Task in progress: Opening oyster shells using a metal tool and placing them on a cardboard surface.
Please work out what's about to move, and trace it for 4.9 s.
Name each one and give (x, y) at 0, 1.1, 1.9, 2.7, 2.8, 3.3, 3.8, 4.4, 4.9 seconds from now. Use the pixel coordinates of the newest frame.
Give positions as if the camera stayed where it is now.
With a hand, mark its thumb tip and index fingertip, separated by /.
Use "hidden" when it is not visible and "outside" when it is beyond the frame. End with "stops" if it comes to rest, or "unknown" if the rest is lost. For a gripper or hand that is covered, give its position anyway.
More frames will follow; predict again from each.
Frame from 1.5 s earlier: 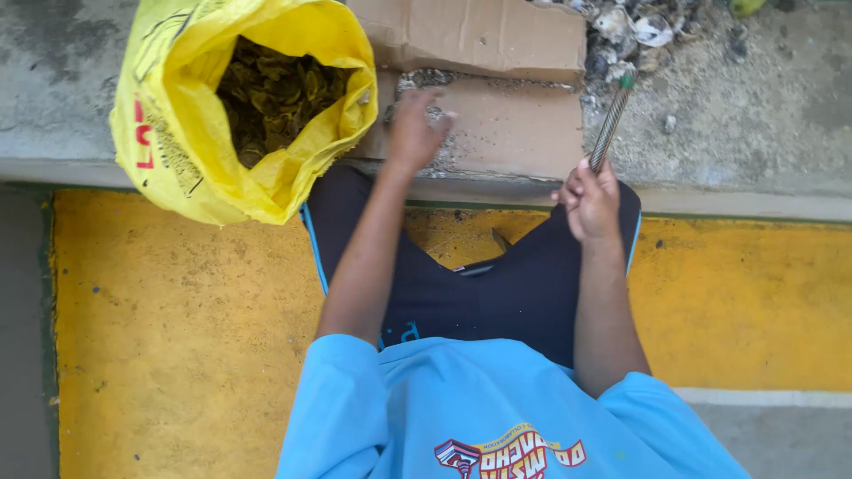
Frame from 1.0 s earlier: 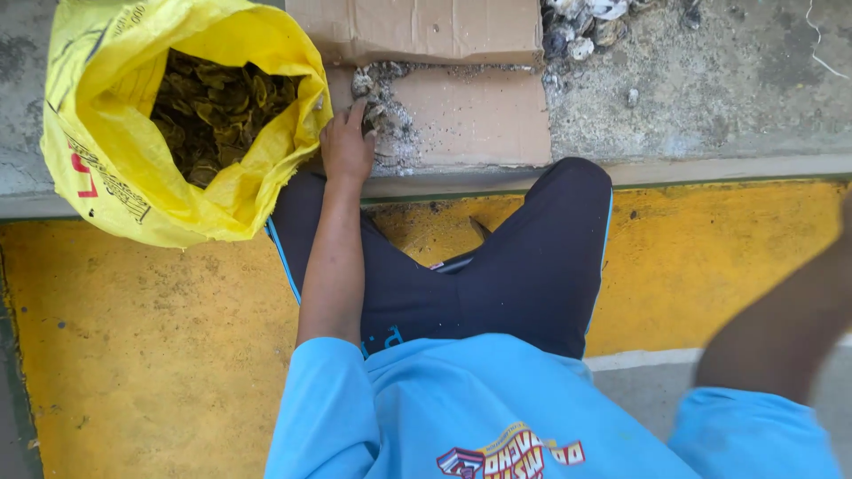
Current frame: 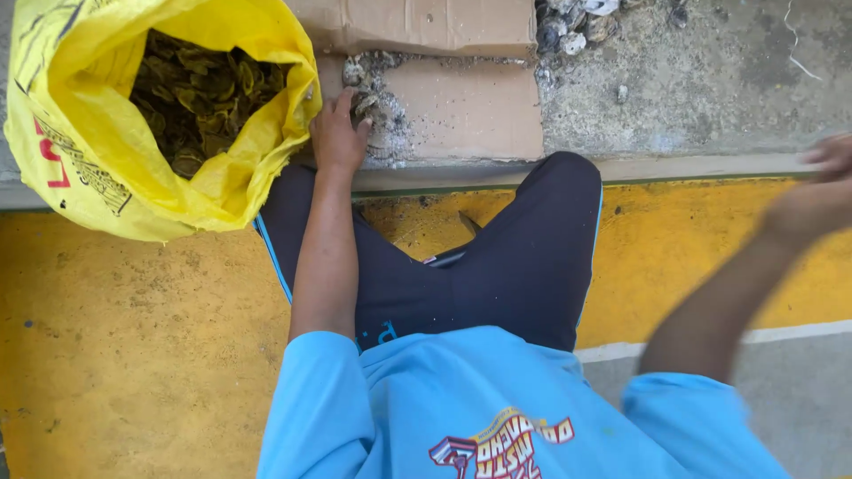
metal rod pick with green band: hidden (672, 131) (524, 162) (498, 163) (498, 159) (507, 148) (460, 158) (461, 165) (482, 138)
large whitish oyster: (363, 106) (357, 92) (375, 99) (408, 128) (407, 124) (409, 123) (420, 142) (423, 147) (424, 140)
left hand: (370, 124)/(353, 87) (373, 123)/(361, 90) (363, 94)/(364, 95) (424, 146)/(397, 111) (424, 146)/(400, 114) (423, 145)/(400, 109) (426, 161)/(418, 121) (427, 164)/(423, 126) (427, 165)/(423, 127)

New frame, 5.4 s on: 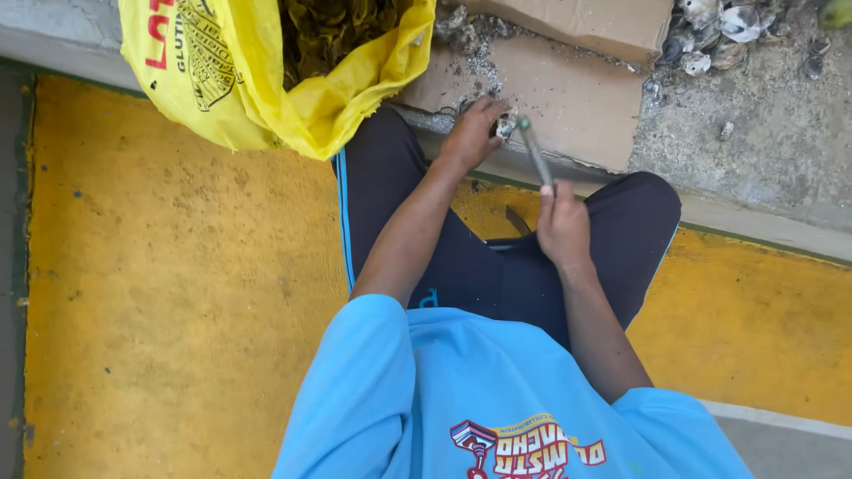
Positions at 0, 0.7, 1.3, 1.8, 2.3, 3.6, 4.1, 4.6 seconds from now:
metal rod pick with green band: (537, 153) (555, 140) (540, 148) (535, 171) (580, 144) (584, 139) (563, 152) (603, 161)
large whitish oyster: (505, 124) (504, 127) (502, 125) (503, 134) (513, 113) (527, 106) (523, 98) (521, 89)
left hand: (499, 143)/(508, 103) (498, 142)/(507, 105) (498, 143)/(505, 104) (501, 145)/(509, 110) (509, 147)/(509, 100) (518, 122)/(533, 82) (516, 115)/(521, 80) (513, 111)/(517, 80)
right hand: (554, 182)/(561, 176) (554, 182)/(556, 182) (543, 186)/(549, 187) (547, 196)/(551, 199) (574, 188)/(561, 195) (579, 183)/(563, 189) (572, 197)/(565, 193) (580, 201)/(573, 196)

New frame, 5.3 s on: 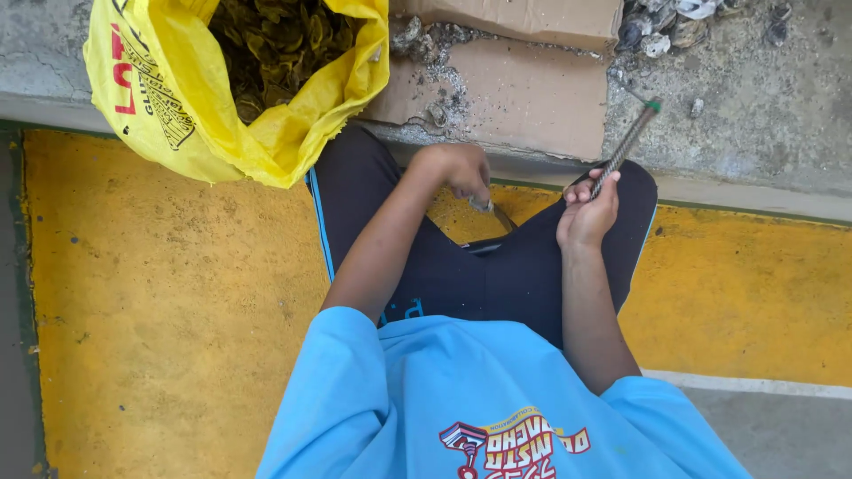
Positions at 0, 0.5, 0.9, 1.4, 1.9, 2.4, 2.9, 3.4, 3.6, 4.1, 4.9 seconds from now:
metal rod pick with green band: (626, 146) (609, 146) (601, 141) (594, 137) (592, 142) (601, 143) (574, 141) (584, 139) (586, 140) (585, 140) (577, 143)
small oyster piece: hidden (445, 114) (449, 110) (472, 109) (537, 174) (542, 171) (525, 184) stops
left hand: (490, 201)/(486, 186) (526, 126)/(530, 87) (444, 119)/(456, 100) (474, 102)/(479, 104) (526, 182)/(536, 159) (490, 129)/(499, 129) (517, 186)/(516, 182) (516, 179)/(518, 174) (519, 175)/(516, 169) (481, 114)/(492, 132) (482, 196)/(490, 191)
right hand: (620, 174)/(596, 175) (611, 172)/(586, 176) (604, 171)/(579, 175) (594, 168)/(570, 176) (543, 177)/(559, 181) (549, 179)/(565, 183) (531, 187)/(551, 183) (539, 185)/(556, 183) (538, 185)/(557, 184) (539, 184)/(558, 185) (532, 188)/(552, 187)

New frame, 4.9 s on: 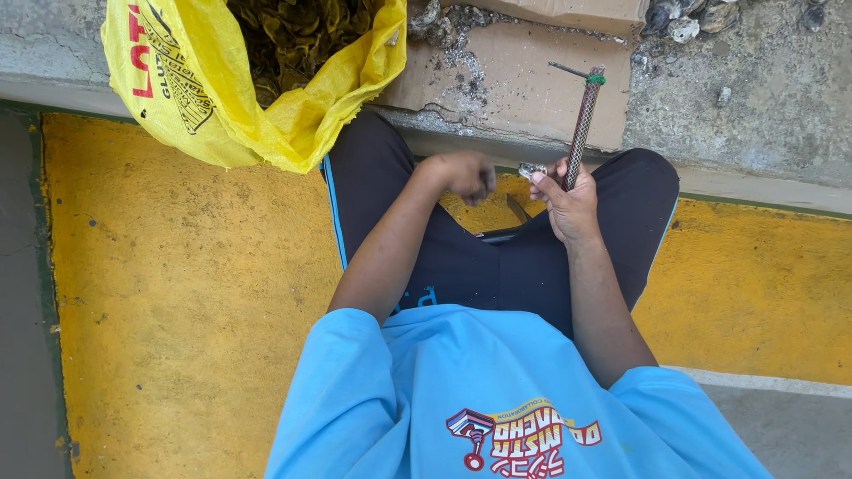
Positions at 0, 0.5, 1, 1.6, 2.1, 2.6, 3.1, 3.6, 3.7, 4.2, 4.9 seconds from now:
metal rod pick with green band: (583, 126) (582, 121) (580, 121) (560, 95) (501, 125) (502, 125) (531, 110) (526, 112) (517, 115) (544, 110) (561, 105)
small oyster piece: (531, 170) (527, 168) (522, 170) (485, 108) (463, 114) (461, 109) (461, 114) (460, 114) (459, 112) (465, 91) hidden
left hand: (487, 184)/(495, 179) (519, 132)/(523, 123) (523, 167)/(526, 162) (490, 122)/(491, 107) (465, 118)/(465, 103) (467, 117)/(465, 101) (466, 124)/(465, 113) (463, 119)/(464, 109) (464, 123)/(464, 113) (468, 115)/(472, 103) (432, 41)/outside
right hand: (536, 174)/(558, 172) (534, 172)/(557, 167) (536, 169)/(556, 164) (547, 137)/(547, 150) (508, 156)/(516, 159) (516, 156)/(521, 156) (525, 161)/(523, 164) (522, 156)/(521, 155) (522, 160)/(523, 160) (550, 148)/(536, 155) (563, 140)/(545, 146)

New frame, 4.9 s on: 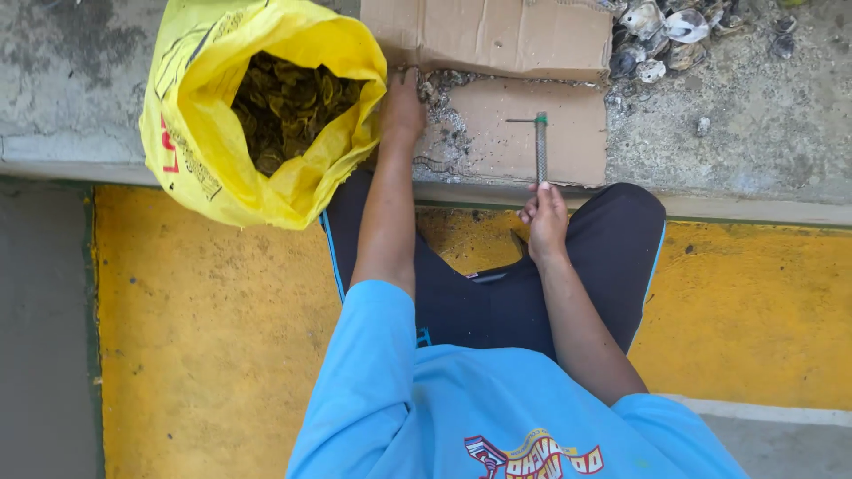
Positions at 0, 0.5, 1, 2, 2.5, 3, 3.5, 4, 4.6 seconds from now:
metal rod pick with green band: (542, 152) (533, 155) (521, 154) (508, 164) (496, 175) (513, 152) (496, 168) (498, 169) (514, 162)
rough gray oyster: (418, 85) (446, 85) (455, 135) (440, 155) (446, 158) (452, 156) (450, 164) stops
left hand: (421, 104)/(412, 68) (440, 100)/(439, 87) (453, 150)/(444, 117) (447, 156)/(432, 141) (448, 156)/(441, 154) (450, 165)/(442, 161) (448, 166)/(440, 158) (450, 168)/(441, 162) (449, 171)/(442, 166)
right hand: (547, 183)/(531, 190) (539, 186)/(526, 194) (532, 187)/(518, 196) (514, 195)/(510, 200) (506, 201)/(510, 203) (509, 198)/(510, 197) (509, 197)/(512, 204) (511, 203)/(514, 208) (519, 203)/(518, 206)

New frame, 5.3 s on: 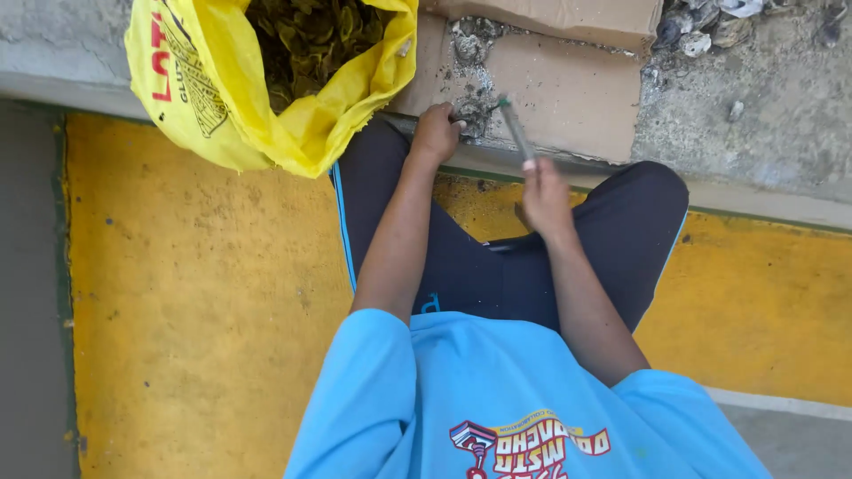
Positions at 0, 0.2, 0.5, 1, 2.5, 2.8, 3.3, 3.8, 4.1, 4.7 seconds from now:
metal rod pick with green band: (515, 130) (563, 105) (551, 108) (596, 94) (583, 105) (580, 105) (528, 127) (526, 127) (539, 119) (520, 139)
rough gray oyster: (467, 116) (467, 114) (468, 114) (470, 115) (497, 102) (502, 99) (471, 118) stops
left hand: (462, 121)/(453, 115) (460, 123)/(455, 115) (464, 124)/(456, 116) (462, 123)/(455, 113) (478, 114)/(483, 106) (477, 110)/(485, 104) (470, 126)/(463, 121) (470, 126)/(459, 119) (470, 127)/(459, 121) (469, 126)/(462, 114)
right hand: (540, 155)/(537, 161) (548, 156)/(547, 163) (546, 157)/(545, 158) (556, 151)/(552, 159) (578, 148)/(558, 152) (575, 148)/(555, 154) (536, 162)/(534, 165) (542, 160)/(543, 164) (551, 156)/(553, 154) (545, 157)/(548, 164)

